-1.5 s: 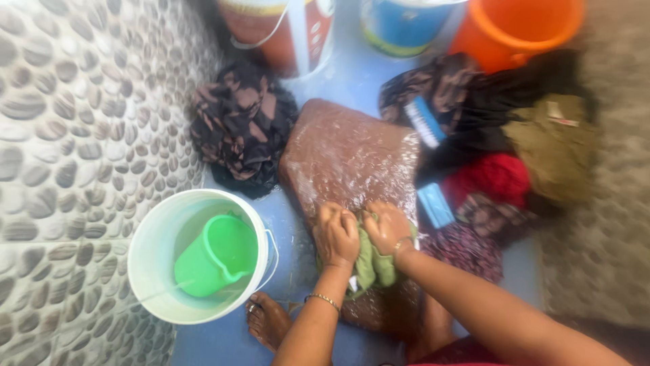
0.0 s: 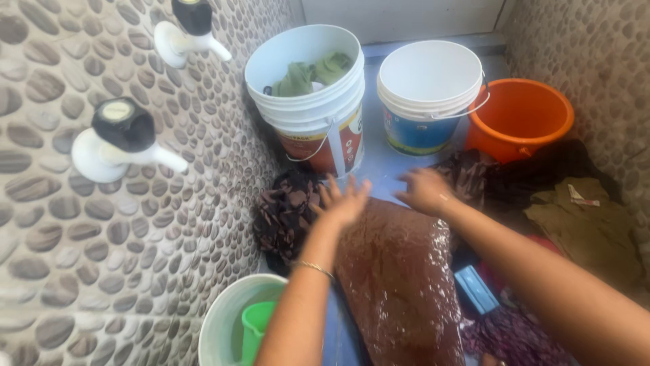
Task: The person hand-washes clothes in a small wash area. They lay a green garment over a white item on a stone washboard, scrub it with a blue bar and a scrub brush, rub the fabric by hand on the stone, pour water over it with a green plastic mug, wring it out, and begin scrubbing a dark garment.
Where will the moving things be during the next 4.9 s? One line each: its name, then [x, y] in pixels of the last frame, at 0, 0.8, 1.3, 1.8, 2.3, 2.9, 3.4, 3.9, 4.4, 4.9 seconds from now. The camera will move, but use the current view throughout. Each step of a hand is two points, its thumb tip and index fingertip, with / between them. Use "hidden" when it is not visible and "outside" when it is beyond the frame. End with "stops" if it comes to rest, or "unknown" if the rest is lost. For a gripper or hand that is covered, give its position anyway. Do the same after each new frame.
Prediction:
black and brown patterned garment: [288, 203] [288, 203] [318, 222] [372, 241] [392, 278] [381, 292] [388, 306] [389, 311] [385, 328] [417, 314]
left hand: [369, 183]/[349, 173] [317, 237]/[306, 232] [321, 199]/[325, 186] [341, 219]/[305, 182] [369, 260]/[372, 242] [344, 258]/[344, 260] [344, 261]/[348, 242] [349, 247]/[347, 248] [348, 244]/[348, 262] [514, 316]/[489, 323]
right hand: [400, 194]/[405, 177] [379, 261]/[381, 246] [348, 266]/[366, 223] [409, 186]/[395, 190] [407, 203]/[402, 204] [379, 237]/[371, 234] [381, 259]/[380, 239] [370, 275]/[379, 251] [342, 265]/[337, 271] [480, 273]/[456, 304]

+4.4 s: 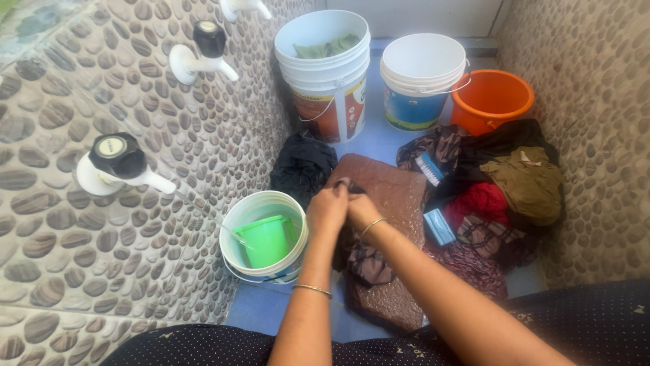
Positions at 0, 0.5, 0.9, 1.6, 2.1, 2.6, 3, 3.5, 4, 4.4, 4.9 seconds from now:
black and brown patterned garment: [364, 249] [384, 210] [401, 165] [382, 212] [391, 225] [384, 226] [383, 226] [393, 224] [365, 228] [384, 228] [382, 224]
left hand: [342, 179]/[341, 199] [446, 200]/[434, 218] [397, 185]/[404, 156] [447, 227]/[444, 238] [384, 209]/[376, 215] [402, 207]/[394, 216] [362, 196]/[354, 198] [423, 245]/[412, 232] [302, 210]/[297, 213] [304, 195]/[309, 205] [318, 174]/[302, 182]
right hand: [335, 199]/[331, 203] [437, 197]/[416, 217] [433, 141]/[415, 159] [385, 193]/[375, 205] [383, 182]/[368, 187] [393, 181]/[372, 188] [372, 185]/[356, 193] [381, 207]/[370, 210] [364, 193]/[358, 198] [451, 132]/[470, 110] [373, 170]/[373, 172]

